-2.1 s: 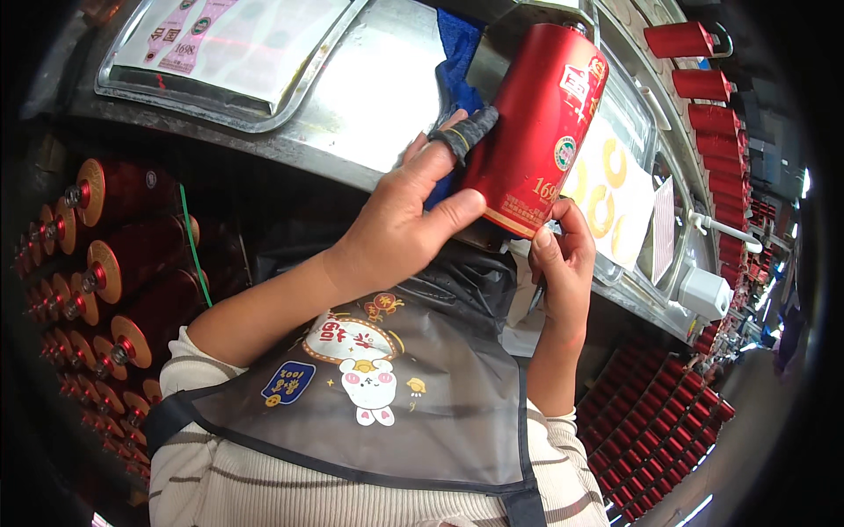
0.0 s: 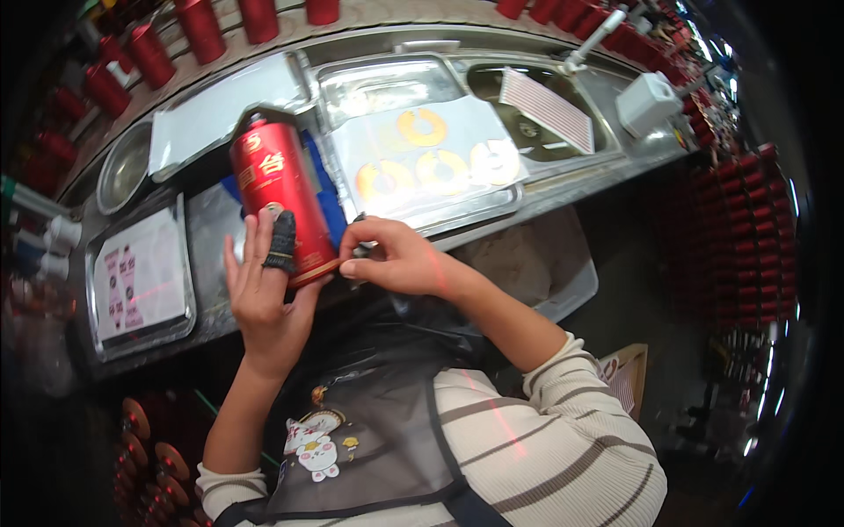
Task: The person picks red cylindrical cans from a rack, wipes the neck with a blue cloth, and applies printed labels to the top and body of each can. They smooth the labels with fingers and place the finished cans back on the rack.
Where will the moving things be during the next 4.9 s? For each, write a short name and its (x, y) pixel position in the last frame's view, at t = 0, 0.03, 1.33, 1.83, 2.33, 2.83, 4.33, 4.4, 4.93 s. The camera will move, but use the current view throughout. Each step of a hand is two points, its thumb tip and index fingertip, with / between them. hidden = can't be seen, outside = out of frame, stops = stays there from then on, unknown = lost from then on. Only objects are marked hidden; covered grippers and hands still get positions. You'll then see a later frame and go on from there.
red bottle with gold labels: (283, 198) (278, 199) (258, 213) (270, 208) (263, 213) (252, 218) (261, 231) (263, 229) (253, 230)
thin gold strip label: (316, 273) (310, 274) (307, 277) (296, 282) (306, 276) (307, 281) (291, 287) stops
dark blue scraper card: hidden hidden hidden hidden (387, 300) hidden (372, 310) stops
left hand: (312, 274)/(290, 237) (310, 276)/(281, 232) (299, 287)/(267, 249) (291, 319)/(272, 307) (288, 314)/(275, 298) (296, 293)/(283, 269) (284, 310)/(256, 285) (282, 318)/(259, 297) (289, 310)/(285, 293)
right hand: (340, 270)/(346, 263) (340, 271)/(347, 266) (330, 271)/(339, 268) (339, 270)/(345, 272) (337, 260)/(344, 263) (326, 276)/(332, 277) (322, 271)/(329, 273) (324, 270)/(331, 273) (330, 271)/(335, 274)

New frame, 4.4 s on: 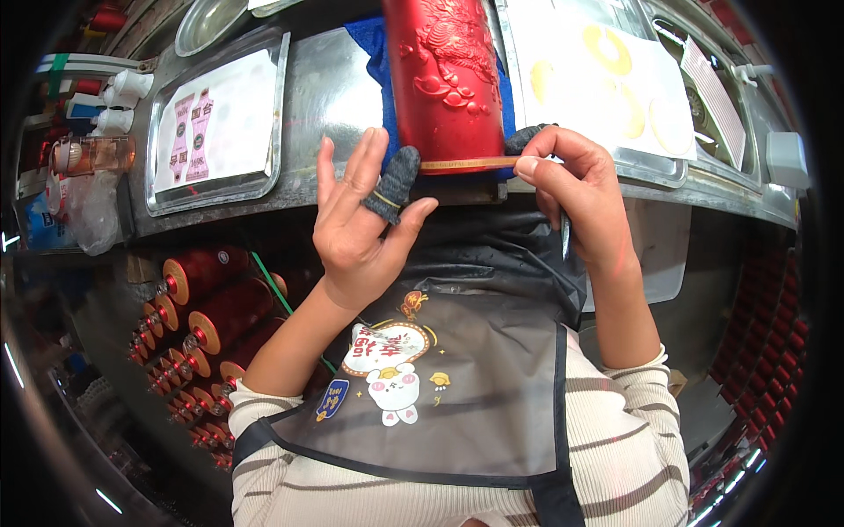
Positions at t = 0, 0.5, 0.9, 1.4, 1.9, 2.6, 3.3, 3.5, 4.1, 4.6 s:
red bottle with gold labels: (443, 76) (438, 71) (438, 73) (445, 66) (438, 66) (445, 65) (449, 56) (449, 55) (453, 47) (426, 49)
thin gold strip label: (466, 163) (458, 166) (458, 163) (485, 161) (461, 161) (454, 160) (466, 158) (472, 159) (472, 154) (472, 150)
dark blue scraper card: (566, 237) (566, 233) (559, 239) (564, 231) (555, 233) (488, 240) (501, 255) (500, 252) (494, 238) (523, 252)
left hand: (428, 200)/(409, 162) (450, 194)/(460, 170) (445, 176)/(412, 116) (441, 192)/(444, 166) (460, 175)/(427, 106) (437, 194)/(431, 159) (469, 167)/(415, 88) (441, 186)/(407, 133) (451, 193)/(452, 162) (437, 187)/(449, 134)
right hand: (520, 161)/(525, 168) (523, 164)/(526, 171) (516, 155)/(522, 164) (524, 157)/(527, 164) (512, 153)/(517, 164) (464, 149)/(510, 127) (497, 167)/(510, 124) (464, 160)/(504, 110) (499, 146)/(503, 108) (530, 167)/(533, 131)

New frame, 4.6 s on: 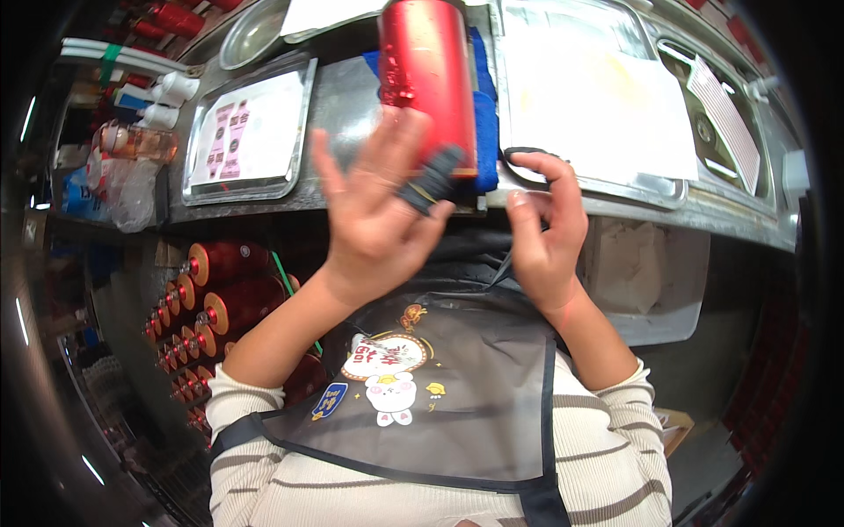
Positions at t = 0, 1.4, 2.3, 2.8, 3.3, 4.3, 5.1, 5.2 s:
red bottle with gold labels: (427, 82) (433, 87) (451, 97) outside (319, 522) hidden hidden hidden
dark blue scraper card: (502, 269) hidden hidden hidden hidden hidden (621, 119) (614, 135)
left hand: (431, 204)/(441, 156) (457, 212)/(421, 158) outside outside/(177, 519) outside outside unknown
right hand: (516, 192)/(519, 158) (480, 239)/(470, 214) (450, 198)/(470, 90) (376, 398)/(274, 467) (327, 421)/(229, 423) (570, 218)/(545, 80) (590, 65)/(597, 32) (581, 73)/(585, 33)

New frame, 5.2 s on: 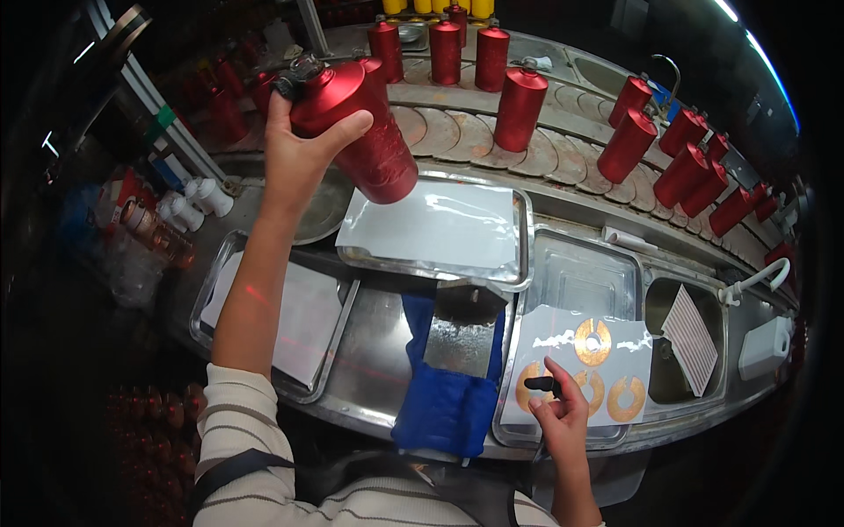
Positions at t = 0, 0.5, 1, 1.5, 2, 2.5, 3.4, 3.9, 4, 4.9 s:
plain red bottle: (356, 132) (338, 408) (365, 382) (359, 361) (377, 371) (353, 363) stops
sheet of gold strip labels: (690, 339) (690, 339) (690, 339) (690, 339) (677, 332) (689, 329) (601, 224) (521, 180) (544, 160) (328, 146)
blank white backing sheet: (433, 227) (433, 227) (433, 227) (433, 227) (433, 227) (433, 227) (433, 227) (433, 227) (433, 227) (403, 221)
dark blue scraper card: (539, 448) (582, 436) (612, 425) (635, 415) (651, 398) (644, 382) (613, 320) (513, 386) (538, 352) (481, 249)
left hand: (370, 115)/(329, 75) (365, 415)/(311, 372) (381, 422)/(319, 355) (375, 391)/(339, 334) (412, 411)/(374, 339) (348, 437)/(286, 343) (613, 197)/(567, 210) (513, 169)/(517, 171) (541, 157)/(543, 162) (293, 80)/(302, 72)
right hand: (531, 403)/(548, 360) (362, 467)/(376, 410) (373, 424)/(383, 357) (649, 373)/(654, 364) (662, 368)/(675, 357) (664, 331)/(666, 327) (625, 255)/(634, 252) (491, 322)/(499, 315) (525, 297)/(523, 286) (485, 206)/(489, 201)

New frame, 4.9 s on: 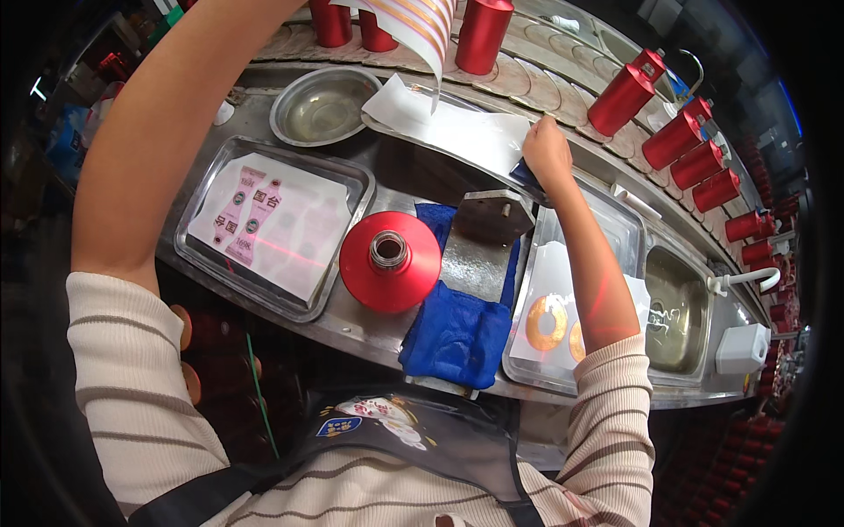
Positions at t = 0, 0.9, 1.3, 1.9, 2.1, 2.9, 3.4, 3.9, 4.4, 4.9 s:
sheet of gold strip labels: (415, 26) (501, 53) (533, 68) (543, 63) (519, 71) (451, 141) (445, 127) (453, 164) stops
blank white backing sheet: (448, 129) (671, 388) hidden hidden hidden hidden hidden hidden hidden hidden
dark blue scraper card: (522, 173) (596, 419) (598, 469) (560, 236) (562, 240) (565, 245) (561, 231) (573, 301) (539, 396) (568, 416)
right hand: (535, 131)/(537, 130) (717, 411)/(718, 408) (630, 465)/(630, 471) (550, 193)/(551, 195) (549, 197)/(549, 192) (548, 197)/(546, 179) (545, 186)/(544, 167) (565, 242)/(569, 217) (533, 344)/(538, 315) (570, 367)/(576, 342)

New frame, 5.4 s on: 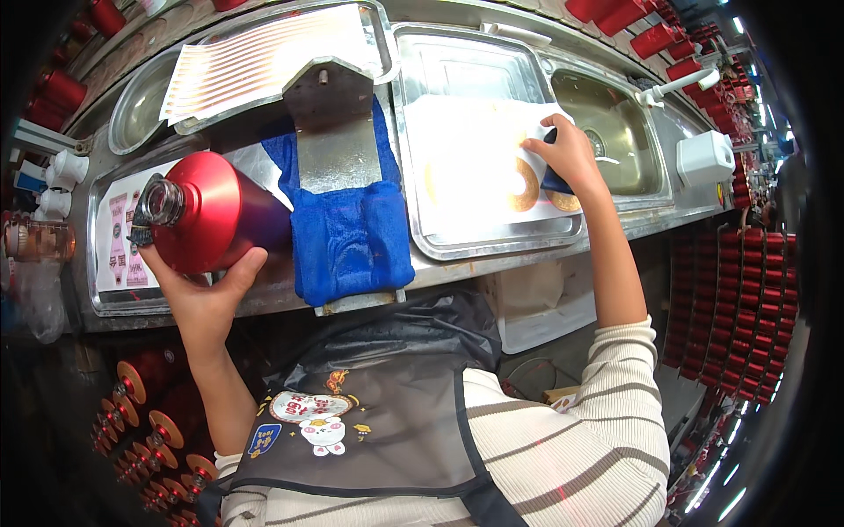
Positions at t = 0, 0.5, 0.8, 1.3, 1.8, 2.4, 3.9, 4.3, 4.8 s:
plain red bottle: (211, 215) (210, 217) (199, 223) (180, 262) (121, 353) (138, 283) (121, 261) (127, 255) (132, 254)
gold ring label: (514, 131) (525, 122) (554, 125) (546, 109) (214, 371) (176, 251) (149, 244) (156, 235) (159, 230)
dark blue scraper card: (555, 180) (566, 150) (588, 157) (571, 192) (319, 499) (232, 277) (195, 351) (201, 343) (209, 331)
left hand: (254, 250)/(168, 205) (257, 252)/(160, 201) (249, 263)/(160, 217) (235, 317)/(115, 239) (171, 425)/(166, 363) (148, 314)/(111, 310) (108, 282)/(103, 218) (110, 275)/(109, 210) (126, 283)/(114, 204)
right hand: (529, 144)/(546, 127) (543, 121)/(565, 95) (570, 119)/(580, 121) (552, 125)/(556, 118) (215, 427)/(188, 366) (139, 203)/(139, 134) (143, 276)/(135, 152) (146, 262)/(144, 148) (149, 253)/(145, 143)

